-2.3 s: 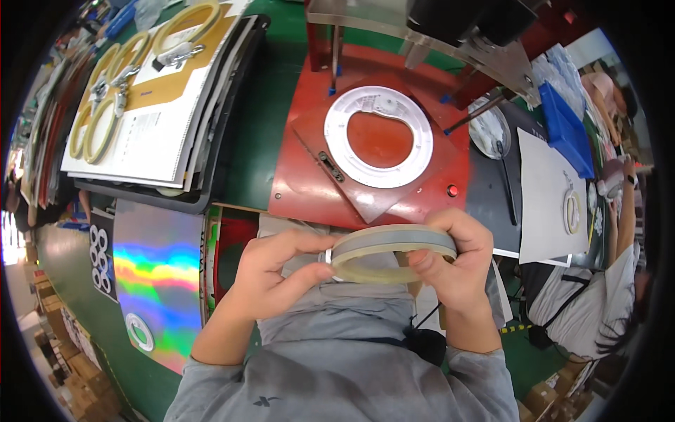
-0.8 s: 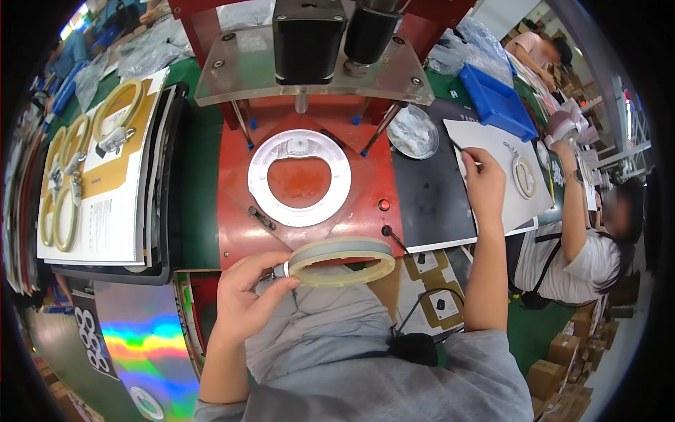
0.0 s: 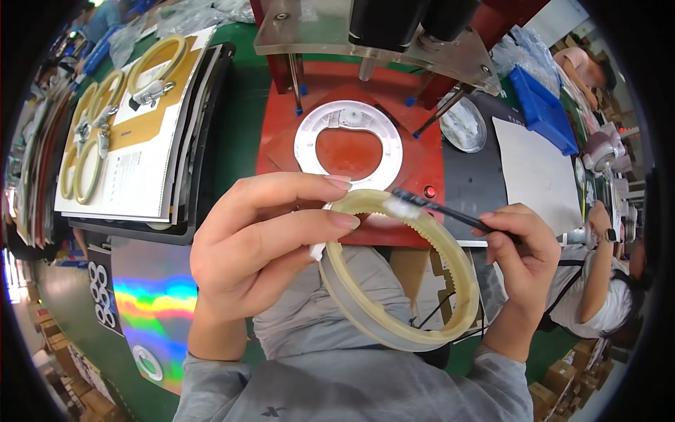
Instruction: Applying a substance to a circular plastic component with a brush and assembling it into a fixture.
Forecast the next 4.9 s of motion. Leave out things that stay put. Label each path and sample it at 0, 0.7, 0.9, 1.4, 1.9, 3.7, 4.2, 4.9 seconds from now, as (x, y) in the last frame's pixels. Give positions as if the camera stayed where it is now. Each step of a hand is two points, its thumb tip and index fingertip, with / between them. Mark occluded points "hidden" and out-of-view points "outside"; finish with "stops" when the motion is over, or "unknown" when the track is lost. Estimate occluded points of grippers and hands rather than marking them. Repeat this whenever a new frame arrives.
yellowish toothed ring with metal fitting: (397, 270) (372, 297) (378, 298) (338, 280) (345, 211) (373, 127) (350, 132) (362, 130)
black-handled brush: (448, 213) (447, 278) (454, 316) (503, 169) (483, 167) (455, 171) stops
left hand: (318, 241)/(336, 216) (316, 299)/(329, 274) (336, 314)/(357, 302) (271, 268)/(278, 245) (292, 217)/(286, 186) (381, 165)/(363, 127) (369, 159)/(351, 133) (287, 165)/(280, 143)
right hand: (489, 236)/(487, 216) (511, 298)/(503, 272) (496, 302)/(486, 288) (510, 186)/(508, 178) (492, 191)/(492, 185) unknown

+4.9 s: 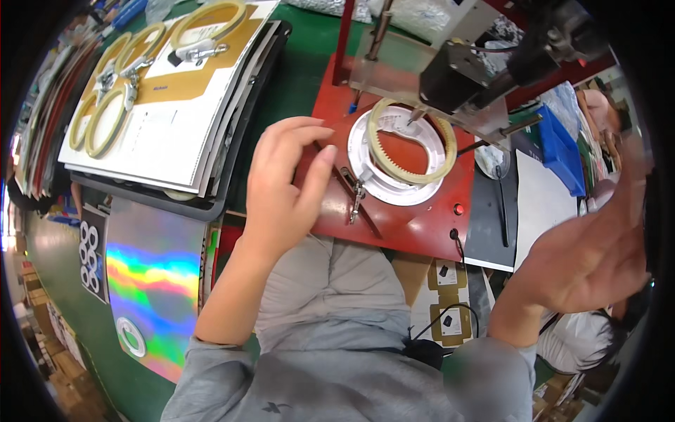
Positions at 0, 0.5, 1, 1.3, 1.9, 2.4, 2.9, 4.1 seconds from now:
yellowish toothed ring with metal fitting: (411, 139) (411, 139) (411, 139) (411, 141) (404, 143) (403, 143) (404, 142) (402, 152)
left hand: (334, 158)/(333, 135) (309, 167)/(304, 137) (316, 169)/(311, 140) (366, 187)/(373, 171) (368, 190)/(371, 181) (363, 188)/(360, 180) (353, 212)/(367, 189) (364, 150)/(367, 133)
right hand: (612, 225)/(630, 181) (452, 244)/(460, 209) (460, 204)/(461, 181) (441, 189)/(439, 167) (422, 190)/(417, 173) (417, 190)/(413, 171) (420, 191)/(417, 171) (402, 203)/(401, 186)

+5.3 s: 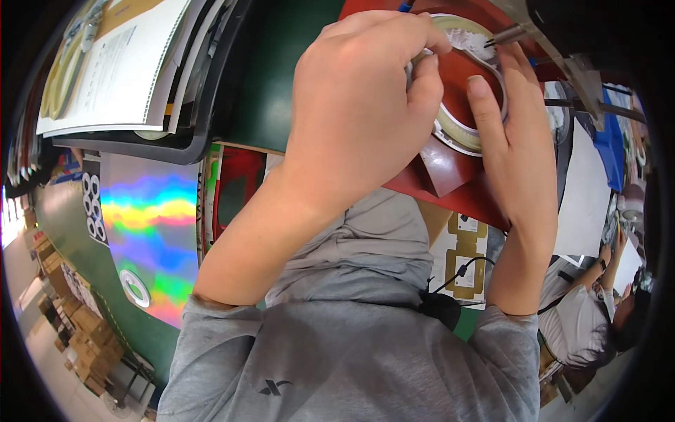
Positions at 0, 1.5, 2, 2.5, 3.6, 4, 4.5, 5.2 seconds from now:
yellowish toothed ring with metal fitting: (459, 82) (474, 174) (583, 228) hidden (596, 218) stops
white plastic ring housing: (458, 84) (470, 173) (583, 229) hidden (597, 218) stops
white plastic ring housing: (134, 288) (134, 288) (134, 288) (131, 295) (472, 125) (459, 84) stops
yellowish toothed ring with metal fitting: hidden hidden hidden hidden hidden hidden outside (392, 227)
left hand: (424, 59)/(436, 49) (398, 174)/(396, 144) (415, 256)/(412, 245) (137, 248)/(126, 249) (453, 197)/(500, 154) (438, 157)/(482, 133) outside (291, 164)/(312, 118)

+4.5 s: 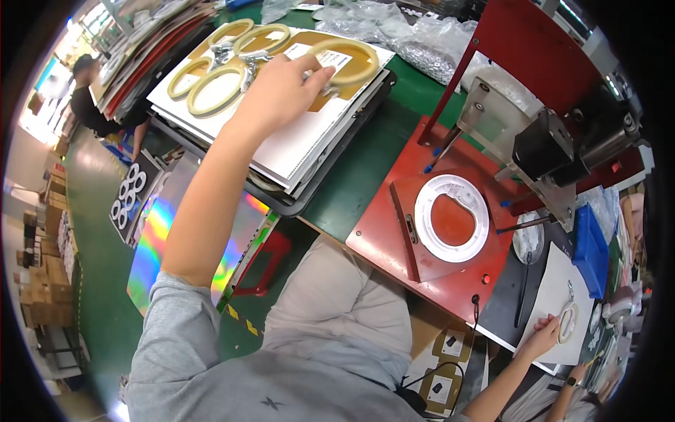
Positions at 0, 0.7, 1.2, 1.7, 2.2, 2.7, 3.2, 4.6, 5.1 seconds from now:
black-handled brush: (523, 290) (523, 290) (523, 290) (523, 290) (528, 283) (543, 255) (534, 297) (482, 353) (525, 280)
yellowish toothed ring with metal fitting: (342, 62) (397, 277) (425, 305) (446, 305) (422, 283) (416, 289) (455, 311) (429, 317) (418, 309)
left hand: (329, 76)/(317, 75) (356, 238)/(380, 217) (357, 298)/(374, 276) (385, 305)/(395, 281) (375, 281)/(388, 259) (369, 281)/(382, 261) (399, 274)/(427, 259) (379, 331)/(403, 332) (367, 276)/(390, 260)
right hand: (558, 318)/(549, 314) (426, 322)/(441, 266) (416, 315)/(444, 301) (467, 317)/(479, 299) (525, 294)/(529, 297) (547, 271)/(549, 268) (537, 318)/(533, 308) (516, 348)/(508, 341) (524, 299)/(529, 293)

